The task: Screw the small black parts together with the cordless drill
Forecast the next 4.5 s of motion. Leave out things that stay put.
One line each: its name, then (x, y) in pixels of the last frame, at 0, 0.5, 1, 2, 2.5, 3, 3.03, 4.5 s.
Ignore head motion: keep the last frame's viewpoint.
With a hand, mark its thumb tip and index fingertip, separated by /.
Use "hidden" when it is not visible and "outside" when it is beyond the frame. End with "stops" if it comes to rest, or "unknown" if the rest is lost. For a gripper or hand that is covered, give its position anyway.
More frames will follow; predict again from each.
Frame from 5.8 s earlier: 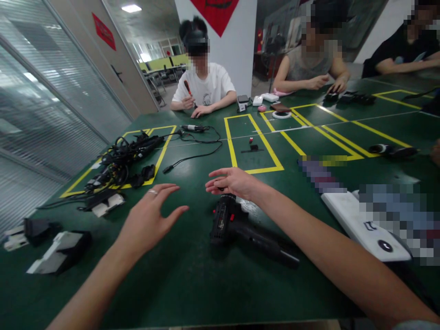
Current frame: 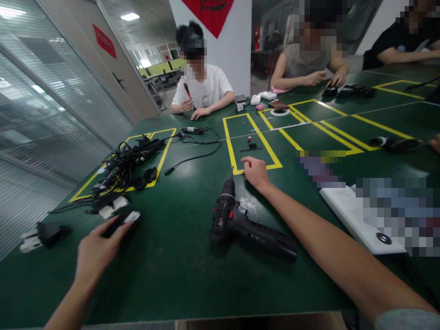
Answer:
black cordless drill: (237, 225) (237, 225) (230, 221) (230, 221) (237, 204) (264, 191) (263, 192) (251, 200)
right hand: (248, 163)/(240, 161) (243, 177)/(240, 171) (236, 241)/(228, 200) (239, 235)/(241, 201) (246, 215)/(251, 206) (247, 206)/(254, 213) (247, 208)/(254, 214) (235, 213)/(238, 211)

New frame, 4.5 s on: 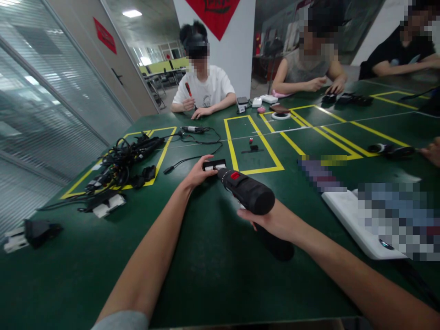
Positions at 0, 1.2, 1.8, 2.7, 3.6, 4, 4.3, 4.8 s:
black cordless drill: (254, 202) (260, 199) (261, 198) (259, 196) (258, 196) (257, 190) (253, 185) (249, 182)
right hand: (239, 214)/(241, 212) (244, 215)/(251, 220) (245, 214)/(253, 221) (245, 214)/(251, 217) (244, 211)/(252, 219) (243, 207)/(238, 198) (242, 203)/(239, 196) (237, 196)/(237, 193)

